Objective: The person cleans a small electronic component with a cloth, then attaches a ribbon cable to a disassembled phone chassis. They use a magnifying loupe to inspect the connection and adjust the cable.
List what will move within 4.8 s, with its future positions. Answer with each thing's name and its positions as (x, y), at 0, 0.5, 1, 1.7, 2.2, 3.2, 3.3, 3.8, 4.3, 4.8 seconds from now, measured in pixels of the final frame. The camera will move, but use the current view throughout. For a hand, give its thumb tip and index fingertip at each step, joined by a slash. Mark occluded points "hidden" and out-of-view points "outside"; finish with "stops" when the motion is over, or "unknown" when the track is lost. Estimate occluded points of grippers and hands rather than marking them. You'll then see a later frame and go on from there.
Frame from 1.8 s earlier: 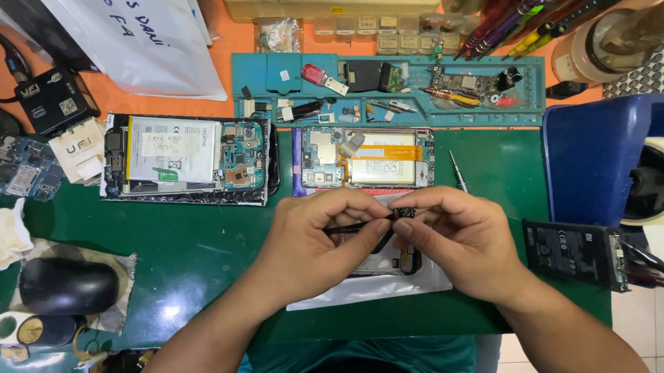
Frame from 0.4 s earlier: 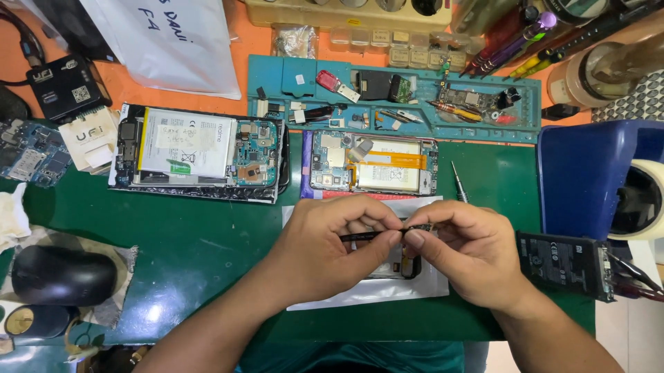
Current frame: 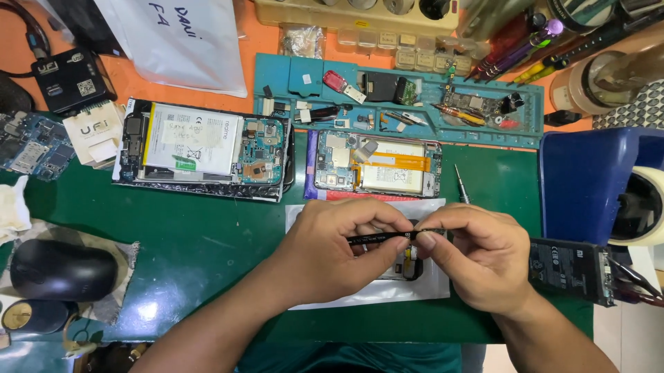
black ribbon cable: (371, 238) (380, 215) (382, 215) (389, 235) (394, 246) (391, 236) (392, 235) (389, 236) (392, 241) (398, 239)
small black circuit board: (423, 233) (440, 220) (430, 218) (422, 239) (421, 237) (423, 238) (423, 236) (424, 234) (423, 231) (434, 228)
silver phone chassis without battery: (388, 269) (388, 269) (388, 269) (388, 269) (388, 269) (388, 269) (388, 269) (388, 269) (381, 245) (378, 251)
left hand: (403, 242)/(406, 231) (388, 215)/(381, 169) (391, 217)/(383, 170) (401, 253)/(407, 226) (410, 256)/(411, 245) (405, 242)/(406, 230) (406, 241)/(409, 229) (405, 239)/(408, 227) (412, 252)/(409, 232) (405, 275)/(415, 221)
right hand: (421, 236)/(419, 233) (451, 217)/(430, 198) (432, 215)/(423, 208) (425, 249)/(416, 241) (430, 231)/(432, 225) (428, 255)/(418, 228) (428, 253)/(418, 225) (429, 252)/(415, 220) (428, 245)/(420, 224) (454, 212)/(451, 202)

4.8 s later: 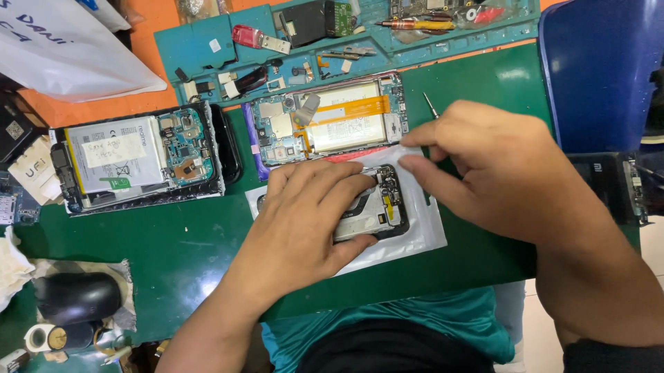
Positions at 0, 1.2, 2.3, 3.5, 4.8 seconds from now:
black ribbon cable: (355, 206) (336, 251) (339, 199) (396, 85) (375, 116)
small black circuit board: (388, 186) (347, 196) (364, 193) (373, 183) (359, 195)
silver phone chassis without battery: (358, 214) (357, 243) (374, 249) (330, 251) (341, 245)
left hand: (372, 244)/(368, 182) (328, 197)/(346, 181) (356, 244)/(372, 174) (340, 211)/(346, 169) (346, 213)/(316, 128)
right hand: (408, 163)/(403, 150) (365, 209)/(364, 194) (398, 192)/(393, 183) (410, 175)/(403, 178) (386, 201)/(390, 209)

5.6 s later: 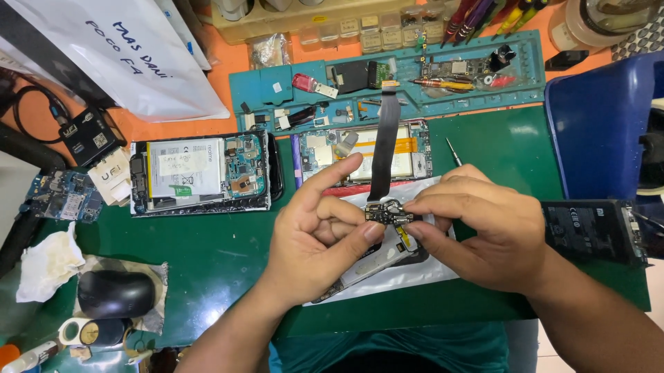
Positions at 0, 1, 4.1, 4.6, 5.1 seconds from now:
black ribbon cable: (386, 141) (439, 180) hidden hidden hidden
left hand: (375, 231)/(353, 160) (373, 223)/(374, 192) unknown
right hand: (407, 227)/(408, 208) (387, 244)/(403, 231) outside unknown

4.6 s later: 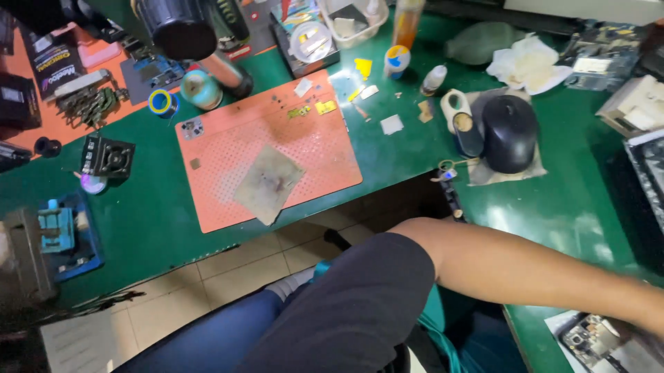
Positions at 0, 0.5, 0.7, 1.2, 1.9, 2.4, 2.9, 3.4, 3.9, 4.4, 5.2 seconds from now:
white and black magnifying loupe: (463, 122) (463, 122) (463, 122) (503, 120) outside outside outside outside outside outside outside

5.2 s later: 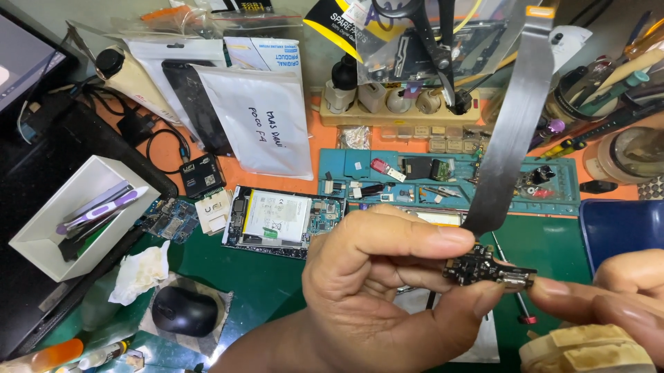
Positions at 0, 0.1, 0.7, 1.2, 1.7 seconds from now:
black ribbon cable: (516, 122) (561, 125) (570, 128) (574, 142) (548, 129)
white and black magnifying loupe: (583, 352) (581, 354) (600, 357) (592, 356) (592, 358)
left hand: (490, 296)/(451, 235) (490, 280)/(462, 227) (493, 280)/(466, 227) (495, 280)/(469, 232) (493, 277)/(464, 220)
right hand: (592, 327)/(540, 275) (580, 340)/(531, 275) (594, 304)/(530, 295) (615, 305)/(536, 283) (572, 318)/(551, 332)

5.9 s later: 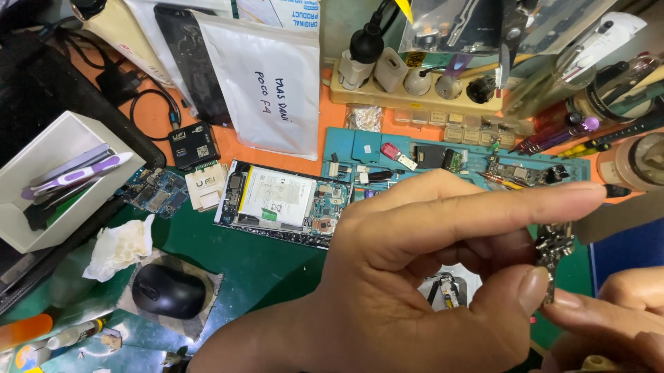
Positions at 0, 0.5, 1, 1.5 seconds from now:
white and black magnifying loupe: (612, 366) (613, 366) (612, 365) (596, 365)
right hand: (649, 332)/(550, 296) (644, 326)/(548, 295) (642, 327)/(551, 294) (657, 323)/(556, 285)

